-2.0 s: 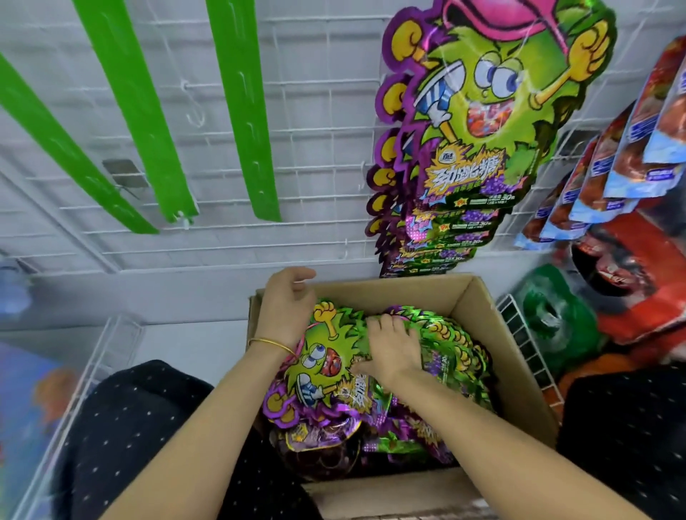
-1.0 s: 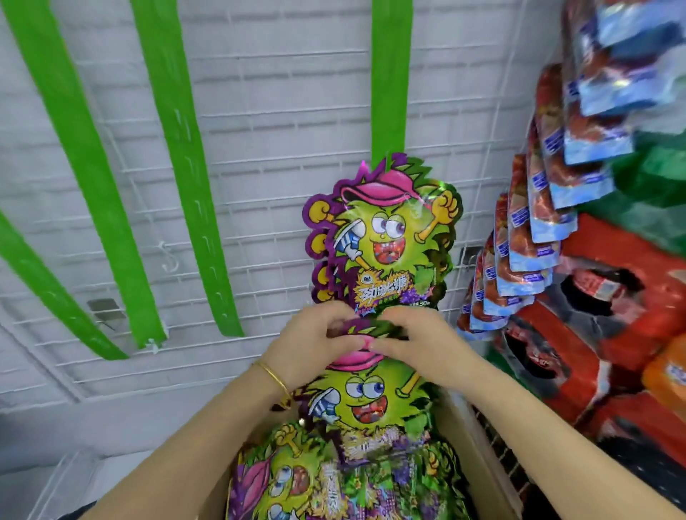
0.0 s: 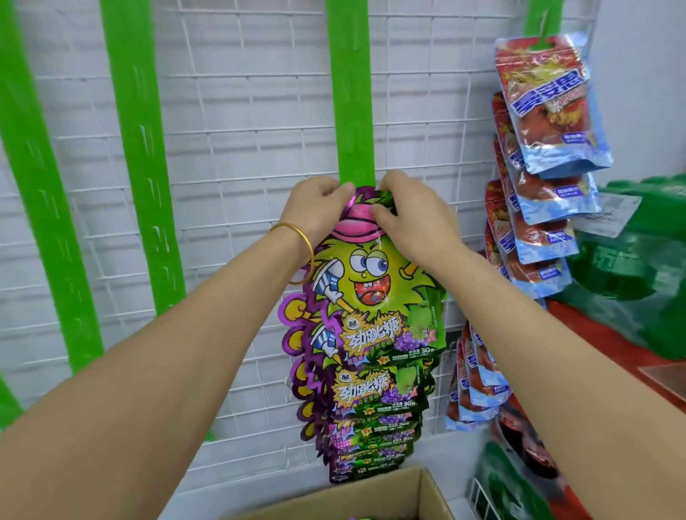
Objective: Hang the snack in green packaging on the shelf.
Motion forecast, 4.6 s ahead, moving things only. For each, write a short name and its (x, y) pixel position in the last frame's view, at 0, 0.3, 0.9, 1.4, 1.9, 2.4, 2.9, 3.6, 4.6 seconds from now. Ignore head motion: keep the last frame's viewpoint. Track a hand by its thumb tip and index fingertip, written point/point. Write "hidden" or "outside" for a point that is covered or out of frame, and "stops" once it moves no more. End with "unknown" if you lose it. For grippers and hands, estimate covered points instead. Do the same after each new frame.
green cartoon candy packet: (375, 279) (369, 292) (374, 369) stops
green cartoon candy packet: outside outside outside outside outside outside outside (383, 261) (361, 243)
left hand: (353, 181)/(347, 205) (354, 181)/(353, 203) (276, 362)/(282, 332) outside/(230, 496) outside/(229, 506) outside (360, 411)/(358, 416) (351, 160)/(344, 171) (347, 147)/(336, 174)
right hand: (373, 197)/(381, 186) (371, 219)/(384, 208) (399, 361)/(393, 347) outside outside outside (376, 423)/(369, 409) (379, 192)/(381, 195) (355, 172)/(370, 172)

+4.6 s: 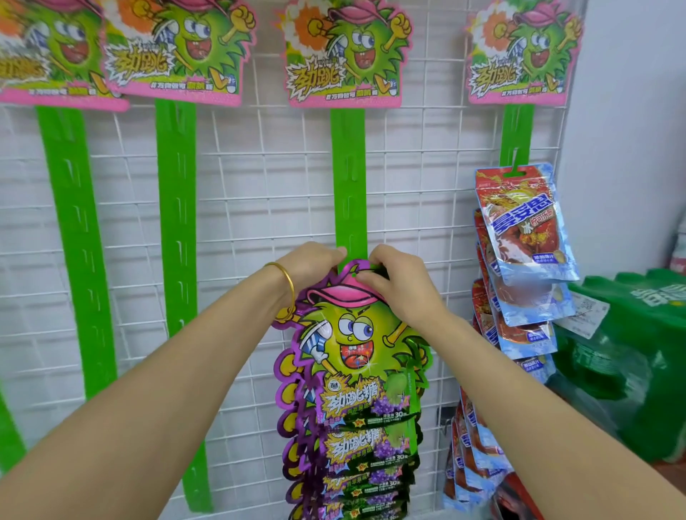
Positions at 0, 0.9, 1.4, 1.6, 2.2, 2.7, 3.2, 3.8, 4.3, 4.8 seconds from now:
green cartoon candy packet: (359, 343) (364, 426) stops
green cartoon candy packet: outside outside outside outside outside outside (355, 317) (364, 299) (362, 319) (362, 294)
left hand: (349, 249)/(340, 265) outside outside outside outside (300, 376)/(300, 356) (322, 226)/(321, 227) (358, 211)/(338, 225) (354, 216)/(343, 235) (285, 358)/(289, 324)
right hand: (356, 272)/(369, 270) outside outside outside outside (380, 432)/(376, 419) (363, 246)/(377, 254) (369, 228)/(388, 243) (366, 253)/(391, 265) (366, 376)/(362, 353)

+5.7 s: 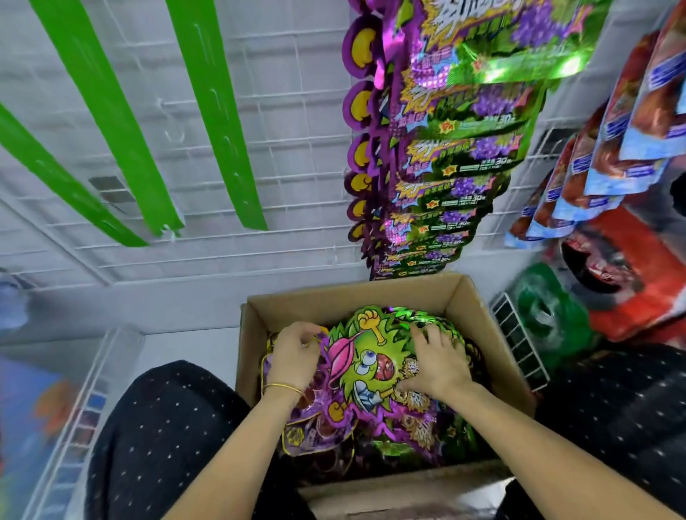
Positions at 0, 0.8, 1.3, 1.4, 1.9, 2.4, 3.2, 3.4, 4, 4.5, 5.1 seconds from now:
green cartoon candy packet: (375, 367) (367, 341) (521, 92) outside outside outside outside stops
green cartoon candy packet: hidden (402, 401) (402, 401) (402, 401) (402, 401) (402, 401) (402, 401) (402, 401) (394, 380) (409, 365) (463, 163)
left hand: (311, 341)/(323, 332) (348, 323)/(339, 322) outside outside unknown
right hand: (393, 386)/(413, 318) (422, 301)/(436, 255) outside outside unknown

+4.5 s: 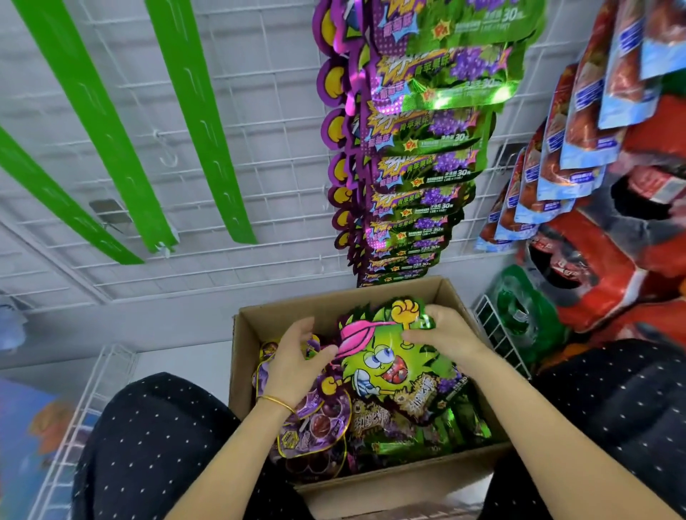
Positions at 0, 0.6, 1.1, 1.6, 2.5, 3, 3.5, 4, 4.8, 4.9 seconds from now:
green cartoon candy packet: (391, 362) (407, 171) outside outside outside stops
green cartoon candy packet: hidden (393, 349) hidden hidden hidden (376, 377) (377, 381) (386, 362) outside outside
left hand: (335, 345)/(316, 316) (387, 126)/(357, 136) outside outside outside (310, 337)/(313, 320) (310, 342)/(311, 325) (324, 335)/(319, 311) outside unknown
right hand: (399, 335)/(405, 320) (422, 113)/(418, 107) outside outside outside (406, 358)/(414, 345) (392, 351)/(402, 337) (406, 319)/(400, 318) outside outside

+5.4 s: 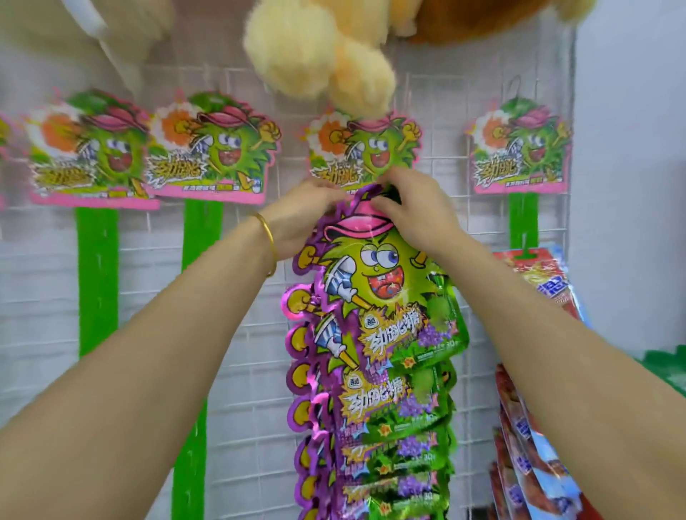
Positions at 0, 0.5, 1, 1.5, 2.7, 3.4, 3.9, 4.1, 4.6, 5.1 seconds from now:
green cartoon candy packet: (386, 279) (381, 279) (398, 281) (400, 286) (380, 302) (370, 301) hidden hidden hidden hidden
left hand: (355, 197)/(350, 199) (348, 187)/(354, 195) (355, 181)/(363, 202) (348, 157)/(357, 190) (338, 221)/(344, 199) (324, 300)/(326, 271) outside outside outside outside
right hand: (372, 194)/(378, 185) (373, 196)/(379, 184) (374, 197)/(376, 184) (389, 190)/(394, 182) (375, 220)/(388, 207) (404, 263)/(413, 237) outside outside outside outside

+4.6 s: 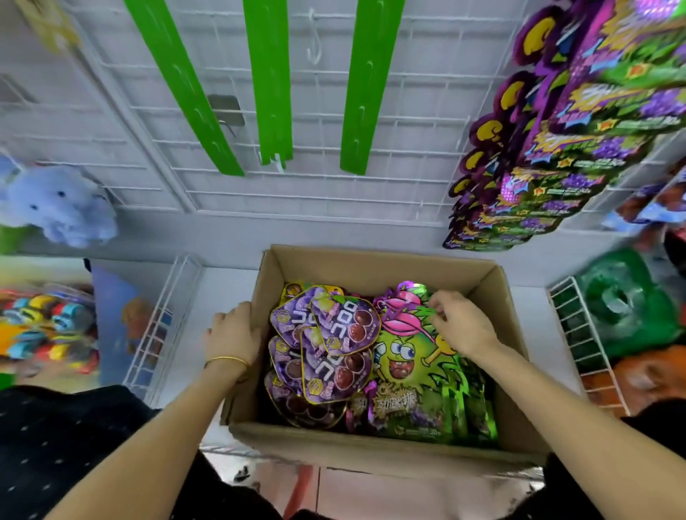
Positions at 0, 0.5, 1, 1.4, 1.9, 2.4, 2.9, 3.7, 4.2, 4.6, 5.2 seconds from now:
green cartoon candy packet: (405, 362) (405, 362) (367, 362) (373, 304) (405, 203) (428, 205) (405, 215) (401, 214) (402, 219) (402, 221) (417, 209)
open cardboard box: (381, 359) (324, 378) (348, 331) stops
left hand: (254, 328)/(245, 318) (199, 339)/(184, 312) (283, 316)/(272, 281) (354, 267)/(348, 236) (367, 103)/(341, 70) (400, 114)/(387, 113) (426, 145)/(395, 164) (417, 149)/(390, 166) (422, 150)/(401, 170) (405, 171)/(393, 184) (335, 261)/(344, 238)
right hand: (432, 315)/(430, 304) (383, 355)/(387, 323) (390, 326)/(397, 309) (411, 273)/(407, 263) (426, 179)/(422, 171) (452, 172)/(444, 168) (414, 185)/(417, 186) (418, 170)/(428, 181) (413, 177)/(434, 191) (413, 191)/(427, 195) (389, 318)/(402, 308)

